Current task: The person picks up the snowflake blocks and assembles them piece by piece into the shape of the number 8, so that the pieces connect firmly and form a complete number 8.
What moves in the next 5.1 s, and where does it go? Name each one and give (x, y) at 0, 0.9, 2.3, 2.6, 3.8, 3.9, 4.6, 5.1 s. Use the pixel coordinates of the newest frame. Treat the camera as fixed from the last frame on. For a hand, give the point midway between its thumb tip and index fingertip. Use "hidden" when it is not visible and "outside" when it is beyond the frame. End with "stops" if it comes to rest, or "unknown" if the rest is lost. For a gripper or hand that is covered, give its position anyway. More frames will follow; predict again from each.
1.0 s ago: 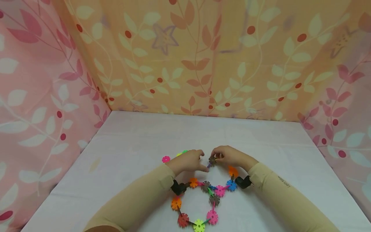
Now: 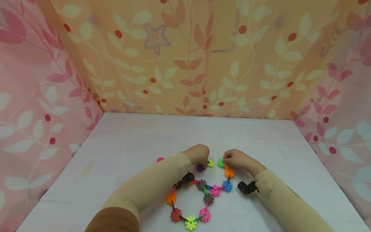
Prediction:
left hand: (205, 166) (207, 163) (208, 158) (208, 159) (209, 157) (209, 156) (202, 157) (194, 152)
right hand: (224, 163) (219, 156) (218, 157) (217, 157) (214, 154) (213, 154) (211, 154) (201, 156)

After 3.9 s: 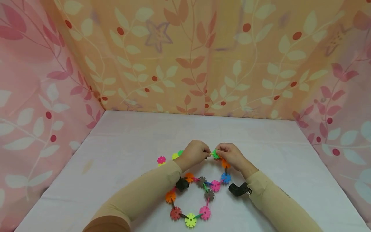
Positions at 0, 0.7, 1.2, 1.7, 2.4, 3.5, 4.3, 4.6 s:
pink snowflake block: (162, 160) hidden hidden (162, 159) (189, 151) (197, 150) stops
left hand: (210, 156) (203, 157) (195, 152) (160, 161) (188, 152) (197, 150) stops
right hand: (215, 154) (213, 154) (202, 155) (202, 157) (203, 153) stops

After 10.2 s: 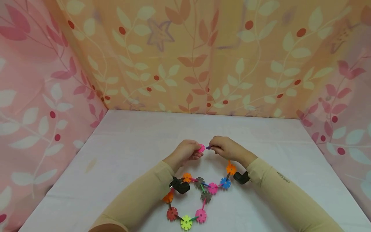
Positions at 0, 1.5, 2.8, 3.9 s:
yellow snowflake block: hidden hidden (184, 151) (194, 145)
left hand: (202, 148) (204, 148) (185, 153) (193, 150)
right hand: (209, 149) (208, 151) (202, 152) (201, 145)

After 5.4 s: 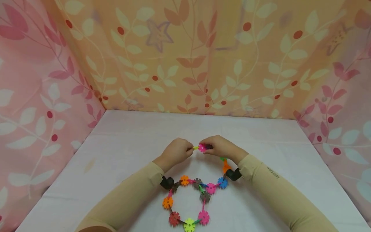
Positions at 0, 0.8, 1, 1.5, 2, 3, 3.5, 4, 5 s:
multicolored snowflake block chain: (205, 186) (204, 187) (203, 187) (203, 187) (201, 188) (201, 189) (201, 190) (201, 190) (201, 194)
yellow snowflake block: (195, 148) (199, 146) (199, 145) (200, 144) (200, 143) (200, 142) (200, 144) stops
left hand: (192, 152) (194, 150) (194, 150) (196, 150) (196, 148) (197, 146) (199, 148) stops

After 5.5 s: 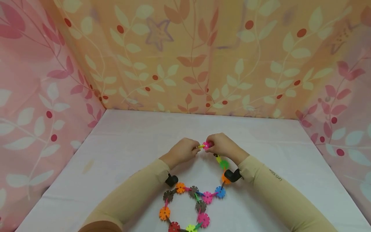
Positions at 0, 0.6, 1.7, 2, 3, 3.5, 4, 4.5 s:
pink snowflake block: (207, 146) (214, 149) (222, 159) (220, 157) (217, 155) stops
yellow snowflake block: (201, 147) (208, 150) (216, 161) (213, 159) (210, 154) (207, 152) (211, 153) (213, 154)
yellow snowflake block: hidden (164, 163) (166, 164) (165, 166) (202, 153) (203, 153) (204, 154) (207, 155)
left hand: (199, 152) (179, 192) (165, 165) (162, 167) (202, 153) (201, 153) (187, 146) (182, 157)
right hand: (206, 151) (210, 152) (216, 165) (214, 162) (210, 157) (208, 156) (209, 156) (206, 155)

